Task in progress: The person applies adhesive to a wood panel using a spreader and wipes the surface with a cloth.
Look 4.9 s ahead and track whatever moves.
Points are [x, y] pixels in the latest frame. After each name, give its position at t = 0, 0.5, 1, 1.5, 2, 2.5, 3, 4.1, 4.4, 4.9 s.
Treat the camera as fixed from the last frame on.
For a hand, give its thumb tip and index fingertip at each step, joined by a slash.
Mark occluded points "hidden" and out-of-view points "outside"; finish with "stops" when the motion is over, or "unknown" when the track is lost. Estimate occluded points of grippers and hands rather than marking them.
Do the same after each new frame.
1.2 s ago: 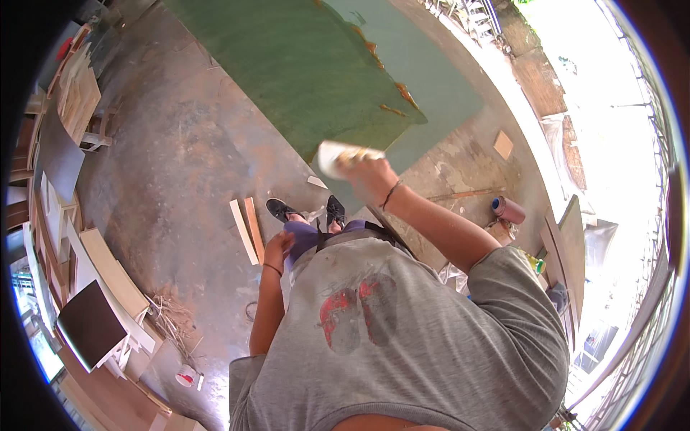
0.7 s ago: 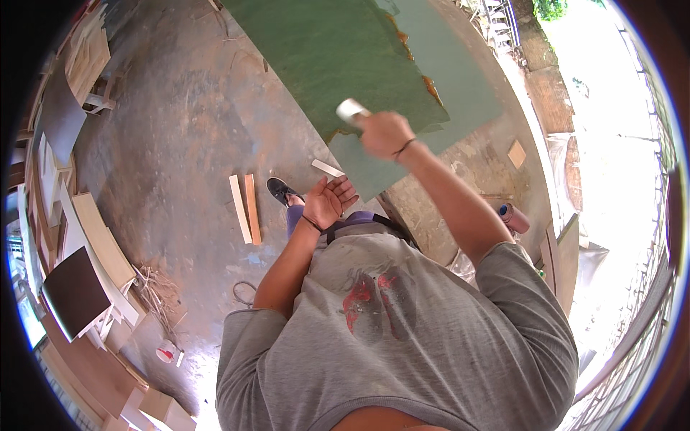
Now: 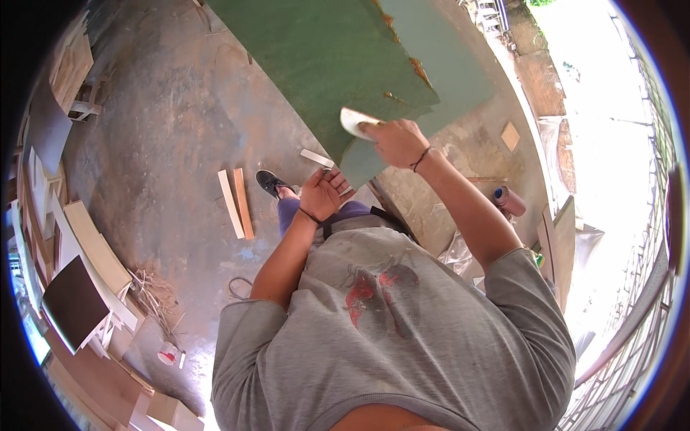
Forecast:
white plastic glue spreader: [359, 124] [353, 202] [389, 129] [384, 120] [412, 155] [410, 120] [417, 86] [229, 155] [187, 160] [230, 35]
green laminate panel: [347, 59] [351, 66] [350, 50] [353, 61] [352, 50] [313, 21] [270, 12] [155, 68] [130, 87] [140, 49]
left hand: [322, 171]/[341, 169] [333, 166]/[350, 167] [319, 166]/[342, 166] [319, 161]/[348, 159] [317, 161]/[345, 159] [278, 188]/[304, 179] [202, 225]/[222, 204] [196, 216]/[185, 199] [162, 222]/[152, 209] [121, 230]/[123, 219]
right hand: [383, 143]/[368, 131] [376, 214]/[358, 205] [415, 140]/[390, 129] [414, 131]/[390, 123] [452, 158]/[424, 147] [441, 125]/[430, 117] [435, 82]/[422, 82] [242, 165]/[238, 146] [197, 159]/[196, 147] [241, 33]/[243, 33]

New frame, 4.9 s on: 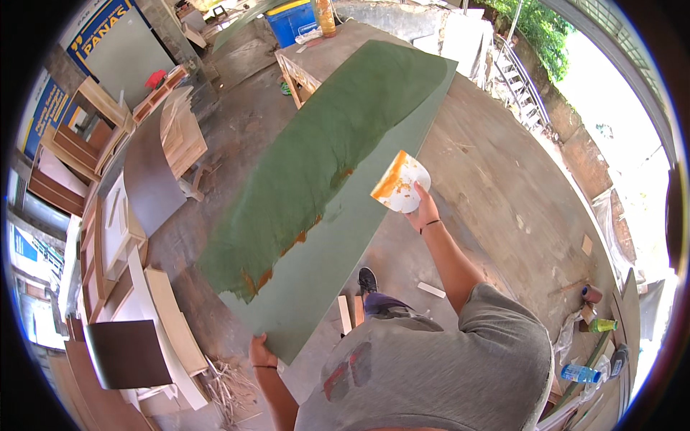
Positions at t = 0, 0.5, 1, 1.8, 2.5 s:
white plastic glue spreader: [401, 182] [388, 155] [397, 140] [408, 191] [398, 184]
green laminate panel: [329, 172] [326, 146] [316, 133] [377, 119] [383, 104]
left hand: [263, 333]/[264, 323] [218, 307]/[223, 307] [203, 240]/[209, 242] [252, 105]/[259, 110] [309, 71]/[306, 78]
right hand: [415, 184]/[409, 182] [400, 156]/[395, 155] [406, 146]/[406, 143] [407, 202]/[415, 193] [394, 187]/[401, 189]

